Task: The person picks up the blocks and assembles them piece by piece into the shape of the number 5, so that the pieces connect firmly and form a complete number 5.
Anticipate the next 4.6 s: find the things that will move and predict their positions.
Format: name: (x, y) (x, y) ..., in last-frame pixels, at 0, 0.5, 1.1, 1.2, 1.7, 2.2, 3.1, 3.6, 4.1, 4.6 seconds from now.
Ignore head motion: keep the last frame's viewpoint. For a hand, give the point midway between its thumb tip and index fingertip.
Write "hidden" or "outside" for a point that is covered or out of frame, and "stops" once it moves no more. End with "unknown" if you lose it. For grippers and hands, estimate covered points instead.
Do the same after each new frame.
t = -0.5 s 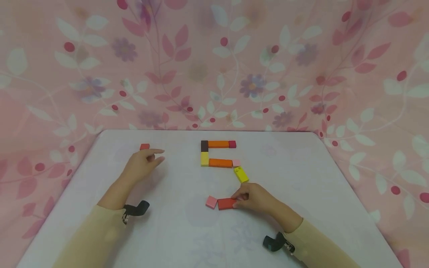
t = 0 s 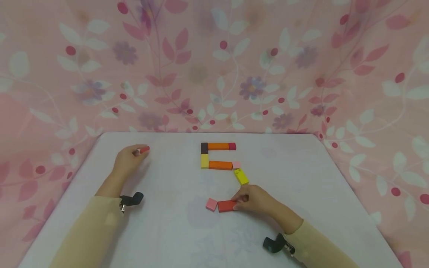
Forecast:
small red square block: (145, 150) (145, 149) (145, 149) (145, 149) (145, 149) (150, 152) (169, 172) (183, 183) (193, 194) (199, 198)
left hand: (145, 149) (140, 147) (142, 148) (141, 148) (142, 148) (147, 152) (168, 172) (182, 185) (193, 195) (199, 199)

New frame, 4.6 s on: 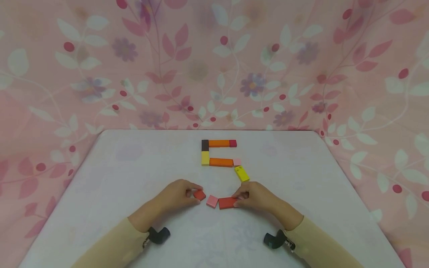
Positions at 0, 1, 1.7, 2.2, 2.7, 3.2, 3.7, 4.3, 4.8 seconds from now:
left hand: (199, 197) (204, 196) (204, 196) (208, 199) (210, 203) (210, 203) (211, 204) (207, 197) (204, 196)

